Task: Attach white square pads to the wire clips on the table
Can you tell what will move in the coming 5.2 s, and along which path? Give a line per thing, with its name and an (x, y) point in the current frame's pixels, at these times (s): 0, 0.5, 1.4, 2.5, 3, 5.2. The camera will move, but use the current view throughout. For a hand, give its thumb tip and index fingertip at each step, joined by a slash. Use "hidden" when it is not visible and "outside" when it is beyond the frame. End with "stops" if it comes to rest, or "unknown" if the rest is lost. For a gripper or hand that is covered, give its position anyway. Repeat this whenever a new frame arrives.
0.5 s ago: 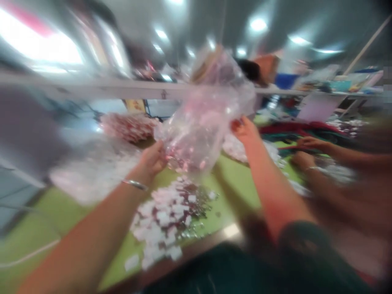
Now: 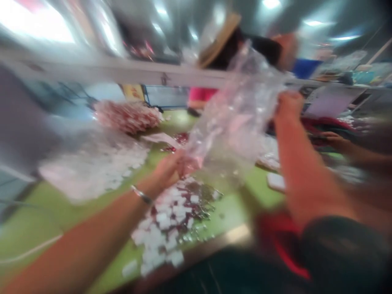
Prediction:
clear plastic bag: (236, 118) (208, 135) (191, 137) (191, 137) (184, 132) (186, 139)
bunch of wire clips with white pads: (178, 200) (178, 200) (178, 200) (171, 203) (188, 170) (179, 143)
left hand: (184, 151)/(190, 152) (174, 146)/(181, 145) (170, 210)/(182, 173) (157, 246)/(161, 199) (170, 152)/(163, 132) (156, 142)/(154, 128)

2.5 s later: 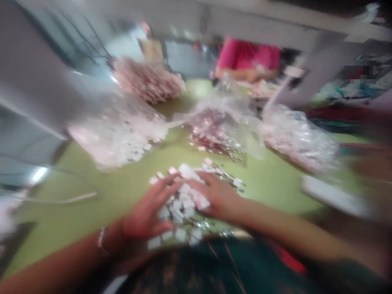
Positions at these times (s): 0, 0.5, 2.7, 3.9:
clear plastic bag: (225, 114) (217, 108) (217, 118) (216, 116)
bunch of wire clips with white pads: (191, 186) (217, 157) (212, 121) (212, 121)
bunch of wire clips with white pads: (181, 222) (181, 222) (181, 222) (181, 191)
left hand: (176, 224)/(181, 180) (196, 131)/(191, 104) (183, 116)/(181, 97) (179, 202)/(184, 183)
right hand: (200, 206)/(187, 178) (215, 175)/(212, 151) (206, 152)/(207, 154) (195, 200)/(181, 176)

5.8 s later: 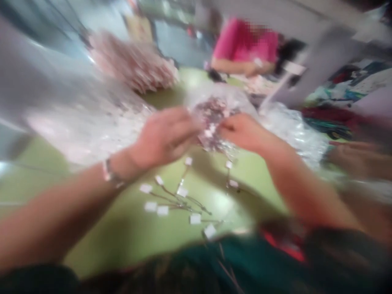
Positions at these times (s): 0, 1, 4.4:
clear plastic bag: (222, 108) (216, 112) (218, 88)
left hand: (198, 132)/(196, 128) (171, 206)/(168, 196) (185, 65)/(184, 68)

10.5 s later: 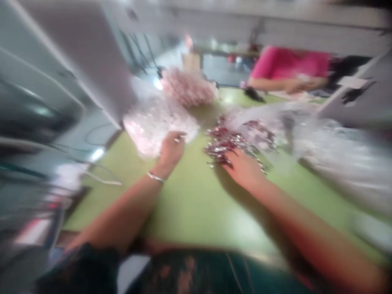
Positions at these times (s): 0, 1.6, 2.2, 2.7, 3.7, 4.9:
handful of loose white pads: hidden hidden (188, 158) (178, 157) stops
white square pad: hidden hidden hidden hidden (214, 173) (222, 196)
thin wire clip: hidden hidden hidden hidden (231, 177) (234, 197)
right hand: (227, 163)/(227, 160) (231, 165)/(227, 162) (248, 176)/(242, 172) (230, 171)/(227, 172) (230, 175)/(227, 177) (233, 201)/(232, 205)

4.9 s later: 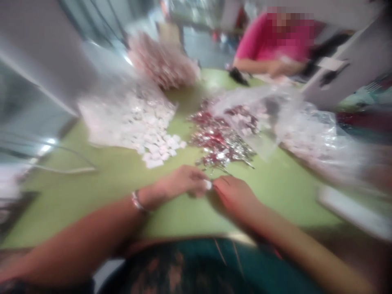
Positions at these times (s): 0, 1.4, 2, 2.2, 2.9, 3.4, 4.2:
white square pad: (208, 185) (199, 217) stops
thin wire clip: (219, 185) (220, 227) stops
white square pad: hidden (179, 151) (187, 152) (195, 159) (199, 166) (201, 168) (198, 163)
thin wire clip: hidden hidden (203, 154) (208, 167) (209, 170) (211, 169) (210, 165)
left hand: (210, 185)/(209, 185) (179, 153)/(183, 149) (188, 156)/(190, 149) (194, 160)/(198, 150) (198, 164)/(200, 160) (200, 171)/(200, 165) (199, 165)/(200, 162)
right hand: (219, 189)/(218, 192) (215, 151)/(214, 150) (208, 155)/(204, 156) (210, 168)/(208, 171) (209, 173)/(208, 182) (211, 174)/(214, 181) (214, 169)/(213, 177)

